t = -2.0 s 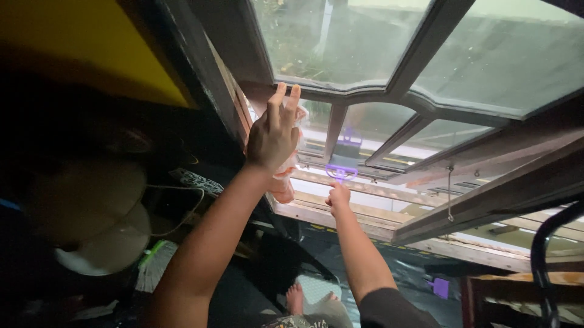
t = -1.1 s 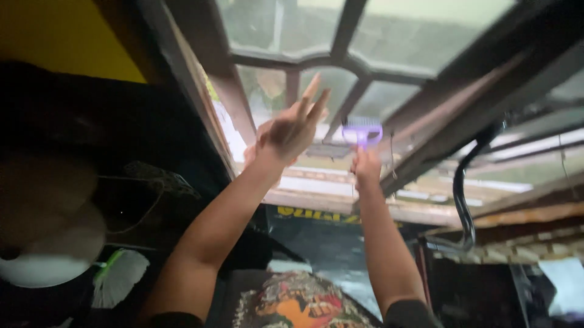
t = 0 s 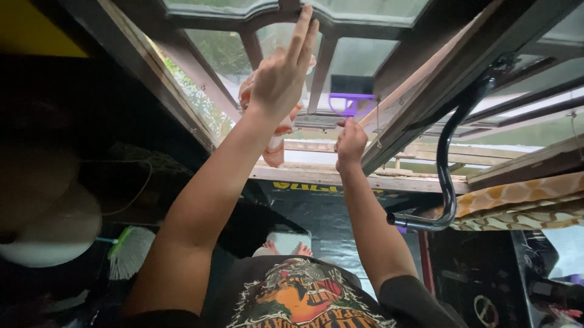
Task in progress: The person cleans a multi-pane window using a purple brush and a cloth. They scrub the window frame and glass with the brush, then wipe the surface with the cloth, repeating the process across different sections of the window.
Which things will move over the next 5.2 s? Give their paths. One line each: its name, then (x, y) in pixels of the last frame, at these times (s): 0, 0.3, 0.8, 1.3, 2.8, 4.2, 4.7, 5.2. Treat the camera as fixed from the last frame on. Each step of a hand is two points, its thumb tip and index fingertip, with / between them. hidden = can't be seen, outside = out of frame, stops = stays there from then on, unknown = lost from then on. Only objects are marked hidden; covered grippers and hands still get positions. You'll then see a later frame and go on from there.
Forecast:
purple hand brush with black bristles: (351, 99) (356, 80) (360, 80) (361, 72) (363, 72) (329, 123) (257, 132) (228, 118)
white and orange cloth: (272, 114) (275, 109) (277, 109) (279, 111) (282, 119) (276, 184) (268, 207) (320, 119)
left hand: (305, 53)/(313, 21) (318, 56)/(319, 21) (307, 52)/(317, 16) (298, 51)/(314, 16) (296, 61)/(315, 19) (301, 161)/(297, 157) (261, 145)/(269, 155) (228, 128)/(239, 129)
right hand: (353, 120)/(336, 126) (353, 104)/(340, 109) (360, 99)/(346, 108) (357, 98)/(345, 103) (359, 101)/(344, 104) (321, 152)/(315, 148) (248, 178)/(276, 145) (311, 104)/(325, 99)

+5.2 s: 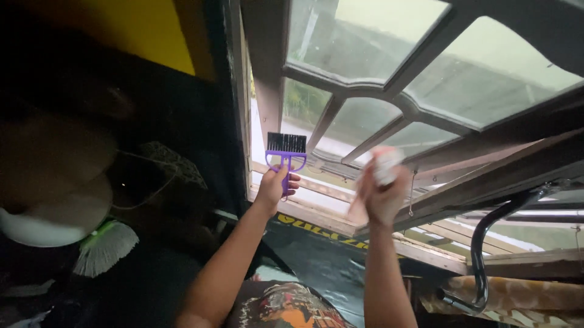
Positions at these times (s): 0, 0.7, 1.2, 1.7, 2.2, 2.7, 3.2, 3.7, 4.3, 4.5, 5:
purple hand brush with black bristles: (286, 156) (295, 148) (302, 126) (293, 140) (304, 118) (302, 120) (305, 115) (298, 142) (296, 142) (290, 156) (290, 156)
white and orange cloth: (376, 182) (422, 137) (416, 136) (420, 140) (416, 136) (418, 138) (419, 136) stops
left hand: (284, 165)/(292, 168) (292, 151)/(297, 154) (297, 134)/(300, 135) (289, 147)/(290, 149) (299, 130)/(304, 129) (297, 133)/(301, 137) (299, 128)/(302, 131) (296, 150)/(298, 154) (293, 151)/(295, 154) (288, 164)/(290, 167) (289, 163)/(290, 164)
right hand: (371, 168)/(385, 167) (390, 109)/(410, 94) (382, 106)/(411, 95) (391, 108)/(409, 104) (387, 104)/(411, 95) (386, 104)/(407, 101) (389, 106)/(408, 99) (386, 104)/(408, 101) (389, 101)/(405, 98) (387, 102)/(404, 98) (385, 102)/(407, 101)

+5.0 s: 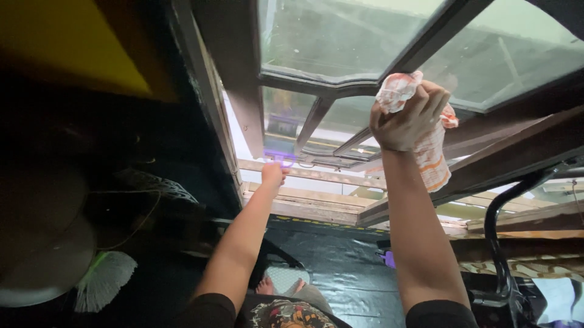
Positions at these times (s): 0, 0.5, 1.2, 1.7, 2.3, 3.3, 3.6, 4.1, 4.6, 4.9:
purple hand brush with black bristles: (279, 156) (285, 146) (292, 127) (287, 134) (279, 143) (283, 144) (297, 127) (276, 111) (279, 109) (288, 130)
left hand: (280, 164)/(281, 164) (284, 157)/(285, 160) (291, 142)/(297, 150) (287, 150)/(291, 153) (277, 157)/(282, 156) (282, 155)/(285, 161) (288, 139)/(290, 137) (266, 124)/(263, 116) (268, 125)/(264, 124) (276, 144)/(274, 143)
right hand: (384, 96)/(409, 91) (383, 98)/(409, 89) (383, 106)/(415, 84) (387, 106)/(414, 84) (387, 106)/(413, 85) (387, 100)/(410, 90) (385, 109)/(412, 87) (387, 99)/(409, 89) (382, 100)/(411, 92) (387, 100)/(410, 92)

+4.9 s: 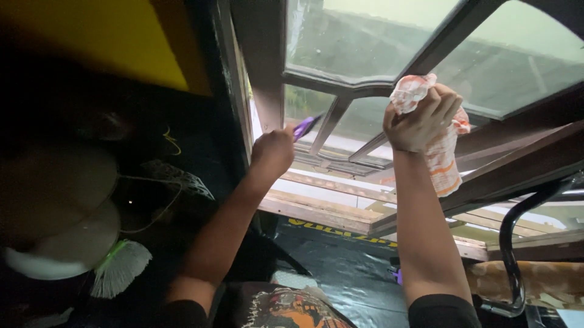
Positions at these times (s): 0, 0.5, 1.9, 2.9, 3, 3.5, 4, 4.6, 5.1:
purple hand brush with black bristles: (304, 128) (303, 116) (312, 111) (285, 115) (283, 117) (318, 130) (296, 114) (285, 113) (286, 114)
left hand: (291, 139)/(290, 139) (291, 127)/(288, 126) (297, 125)/(297, 121) (278, 129)/(275, 125) (277, 132)/(273, 127) (306, 144)/(310, 136) (287, 126)/(289, 128) (279, 130)/(278, 124) (283, 133)/(279, 123)
right hand: (399, 100)/(421, 93) (394, 102)/(420, 93) (398, 104)/(423, 87) (398, 103)/(421, 92) (400, 100)/(420, 94) (393, 110)/(422, 89) (396, 109)/(423, 89) (410, 109)/(429, 102) (407, 112)/(427, 102)

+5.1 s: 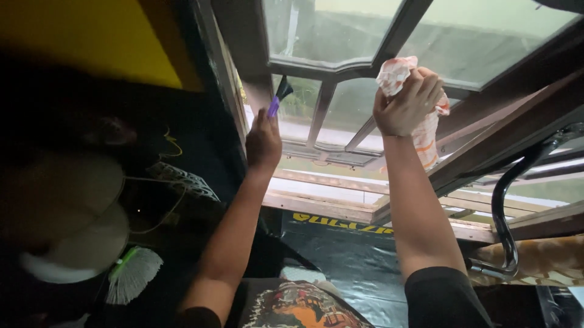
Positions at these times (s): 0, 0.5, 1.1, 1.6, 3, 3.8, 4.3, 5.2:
purple hand brush with black bristles: (276, 101) (272, 107) (294, 115) (272, 97) (317, 102) (263, 98) (325, 106) (274, 103)
left hand: (275, 120)/(271, 111) (268, 125)/(274, 129) (289, 127)/(290, 130) (269, 123)/(266, 106) (315, 125)/(322, 101) (265, 115)/(258, 89) (324, 129)/(322, 97) (281, 124)/(272, 92)

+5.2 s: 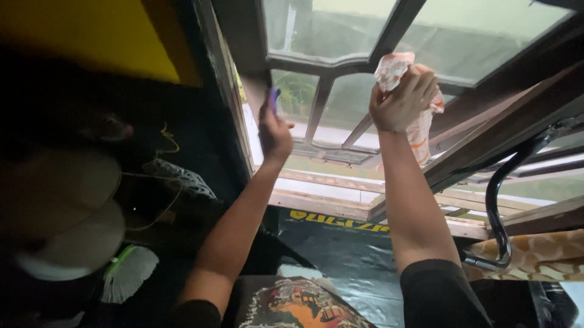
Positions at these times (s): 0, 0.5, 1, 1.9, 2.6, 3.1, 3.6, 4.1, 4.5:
purple hand brush with black bristles: (273, 97) (269, 98) (288, 97) (326, 100) (303, 104) (326, 104) (378, 109) (384, 110) (391, 107)
white and orange cloth: (414, 106) (415, 107) (416, 107) (421, 111) (361, 159) (382, 179) (449, 107) (441, 126) (439, 133)
left hand: (279, 118)/(270, 86) (273, 112)/(264, 90) (289, 111)/(282, 88) (327, 122)/(323, 92) (300, 125)/(300, 94) (325, 125)/(324, 98) (377, 125)/(377, 97) (374, 127)/(382, 100) (382, 126)/(392, 96)
right hand: (386, 86)/(402, 76) (389, 84)/(406, 71) (385, 87)/(406, 73) (389, 96)/(405, 81) (372, 133)/(385, 125) (401, 149)/(419, 145) (464, 87)/(449, 90) (455, 90)/(463, 86) (450, 89)/(456, 90)

